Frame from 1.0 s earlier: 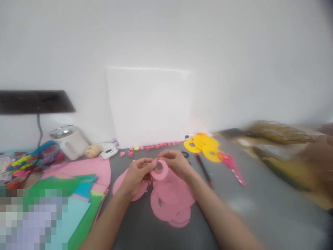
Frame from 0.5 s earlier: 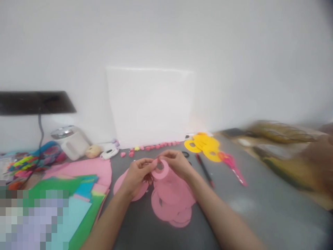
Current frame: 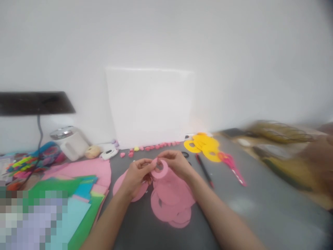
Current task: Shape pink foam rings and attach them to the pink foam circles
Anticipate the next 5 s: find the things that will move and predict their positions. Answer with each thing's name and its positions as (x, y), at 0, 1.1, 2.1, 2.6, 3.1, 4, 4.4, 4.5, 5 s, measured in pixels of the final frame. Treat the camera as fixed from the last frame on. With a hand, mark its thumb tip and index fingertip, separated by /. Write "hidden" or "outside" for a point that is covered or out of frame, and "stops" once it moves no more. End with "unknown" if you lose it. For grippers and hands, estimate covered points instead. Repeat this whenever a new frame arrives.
pink foam spiral ring: (159, 169) (160, 168) (159, 168) (159, 169) (158, 169) (155, 166) (155, 165) stops

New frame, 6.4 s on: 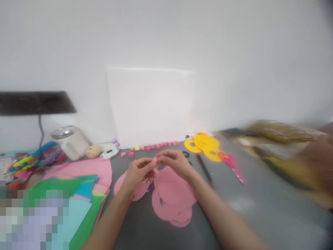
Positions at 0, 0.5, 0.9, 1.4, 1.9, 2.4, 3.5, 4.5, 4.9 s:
left hand: (158, 160)/(159, 165) (158, 162)/(155, 163) (154, 162)/(158, 161) (158, 162)/(158, 163) (156, 161)/(154, 162) (157, 160)/(155, 162) (153, 158)/(153, 156) (154, 159)/(152, 155) (157, 160)/(155, 157)

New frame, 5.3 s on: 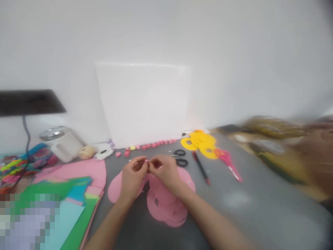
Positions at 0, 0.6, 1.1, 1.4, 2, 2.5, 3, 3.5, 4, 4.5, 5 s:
pink foam spiral ring: (148, 162) (151, 161) (152, 162) (151, 162) (137, 160) (138, 166) (126, 153) (126, 153) stops
black-handled scissors: (177, 158) (177, 158) (177, 158) (177, 158) (177, 158) (171, 156) (148, 154) (134, 181) (137, 181) (142, 180) (144, 191)
thin roll of white tape: hidden hidden hidden hidden (140, 172) (140, 170) (136, 158) (135, 155) (141, 156) (140, 155) (137, 154)
left hand: (150, 162)/(148, 159) (151, 161)/(148, 157) (150, 161)/(150, 158) (151, 163)/(152, 159) (142, 161)/(144, 159) (137, 166)/(144, 168) (129, 153)/(128, 152) (128, 153)/(127, 152) (132, 154)/(132, 154) stops
right hand: (150, 164)/(150, 167) (152, 161)/(152, 164) (154, 162)/(153, 164) (155, 163)/(153, 165) (168, 159)/(162, 157) (179, 157)/(174, 157) (160, 157)/(154, 147) (155, 184)/(144, 181) (156, 181)/(145, 181) (156, 182)/(148, 182) (165, 207)/(146, 186)

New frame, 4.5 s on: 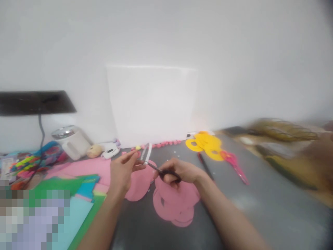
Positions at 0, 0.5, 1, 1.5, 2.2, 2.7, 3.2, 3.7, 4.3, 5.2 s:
pink foam spiral ring: (137, 153) (135, 153) (138, 155) (140, 157) (145, 159) (141, 155) (147, 156) (148, 157) (150, 156) (155, 158)
black-handled scissors: (161, 172) (163, 184) (159, 170) (159, 164) (163, 155) (160, 161) (159, 161) (159, 161) (162, 158) (169, 166)
thin roll of white tape: (147, 153) (144, 153) (145, 169) (147, 170) stops
left hand: (140, 153)/(138, 152) (139, 153)/(137, 152) (140, 155)/(139, 153) (142, 156)/(140, 155) (145, 158)/(145, 157) (143, 154)/(142, 154) (149, 155)/(147, 154) (149, 157)/(148, 154) (149, 156)/(148, 154) (153, 158)/(153, 155)
right hand: (163, 181)/(154, 180) (173, 205)/(153, 184) (168, 177)/(154, 168) (167, 170)/(155, 163) (167, 161)/(156, 157) (170, 169)/(158, 160) (169, 171)/(157, 160) (168, 171)/(156, 161) (168, 167)/(160, 155) (168, 159)/(165, 161)

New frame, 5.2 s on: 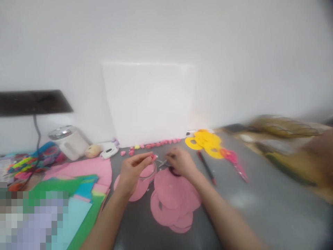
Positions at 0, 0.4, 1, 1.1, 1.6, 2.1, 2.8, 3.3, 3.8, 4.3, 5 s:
left hand: (152, 157)/(152, 154) (157, 161)/(157, 157) (157, 161)/(158, 158) (157, 161)/(157, 158) (155, 160)/(156, 156) (155, 161)/(155, 156) (154, 160)/(154, 156) (155, 161)/(156, 157) (156, 160)/(157, 158) (155, 159)/(156, 157) (155, 160)/(158, 159)
right hand: (167, 158)/(164, 160) (159, 159)/(160, 162) (158, 156)/(160, 162) (158, 155)/(159, 161) (160, 157)/(162, 165) (159, 159)/(159, 165) (158, 159)/(160, 164) (158, 159)/(162, 160) (158, 159)/(161, 159) (157, 157)/(157, 159) (157, 157)/(156, 163)

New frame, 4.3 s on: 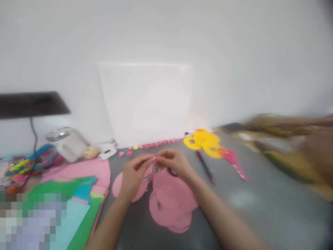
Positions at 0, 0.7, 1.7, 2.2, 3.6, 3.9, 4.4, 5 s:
right hand: (156, 158)/(156, 160) (155, 158)/(154, 164) (154, 161)/(154, 165) (156, 161)/(156, 168) (155, 161)/(156, 167) (155, 160)/(155, 163) (155, 160)/(155, 163) (156, 157)/(156, 161)

